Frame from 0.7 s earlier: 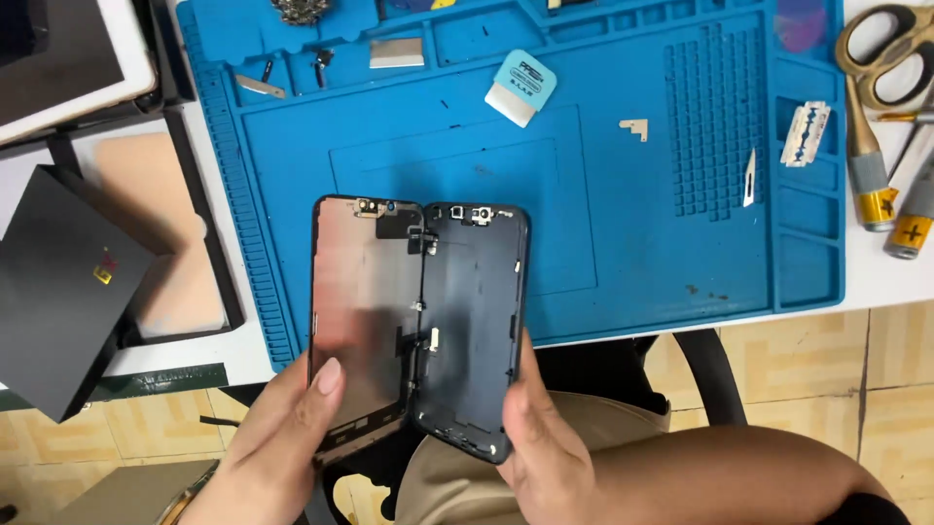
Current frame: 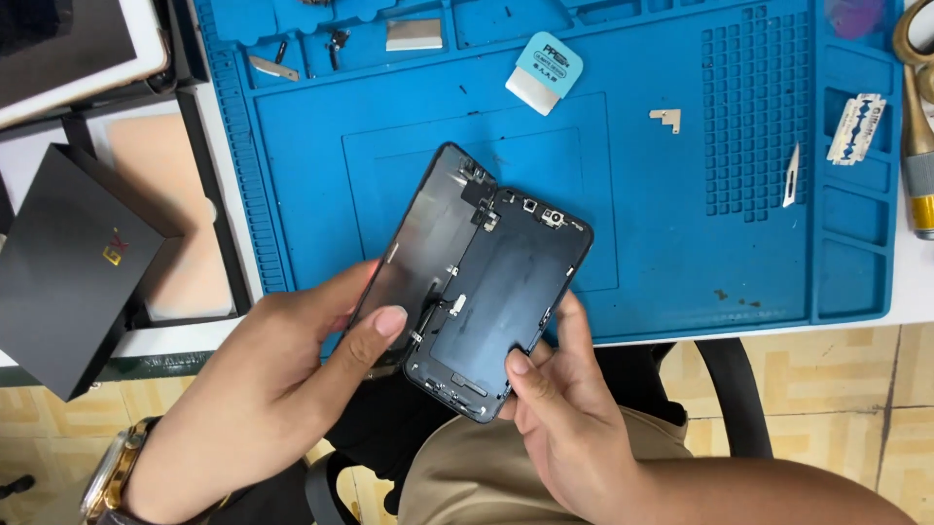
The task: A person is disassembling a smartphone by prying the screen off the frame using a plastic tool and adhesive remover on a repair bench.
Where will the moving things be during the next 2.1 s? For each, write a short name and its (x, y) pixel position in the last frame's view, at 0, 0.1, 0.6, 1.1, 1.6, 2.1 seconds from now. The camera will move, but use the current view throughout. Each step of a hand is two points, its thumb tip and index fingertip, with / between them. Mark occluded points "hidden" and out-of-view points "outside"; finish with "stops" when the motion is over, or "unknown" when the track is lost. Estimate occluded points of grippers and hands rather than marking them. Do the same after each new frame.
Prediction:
smartphone screen panel with silver backing: (426, 251) (418, 243) (392, 227) (355, 216) (360, 214) (372, 238)
black smartphone body: (501, 303) (495, 299) (462, 287) (443, 294) stops
left hand: (397, 314)/(403, 342) (379, 312)/(390, 314) (341, 324)/(317, 273) (303, 293)/(272, 248) (306, 288)/(275, 241) (319, 312)/(292, 284)
right hand: (516, 357)/(536, 279) (512, 352)/(534, 272) (453, 349)/(472, 269) (441, 375)/(430, 320) (425, 396)/(430, 326) (435, 417)/(413, 379)

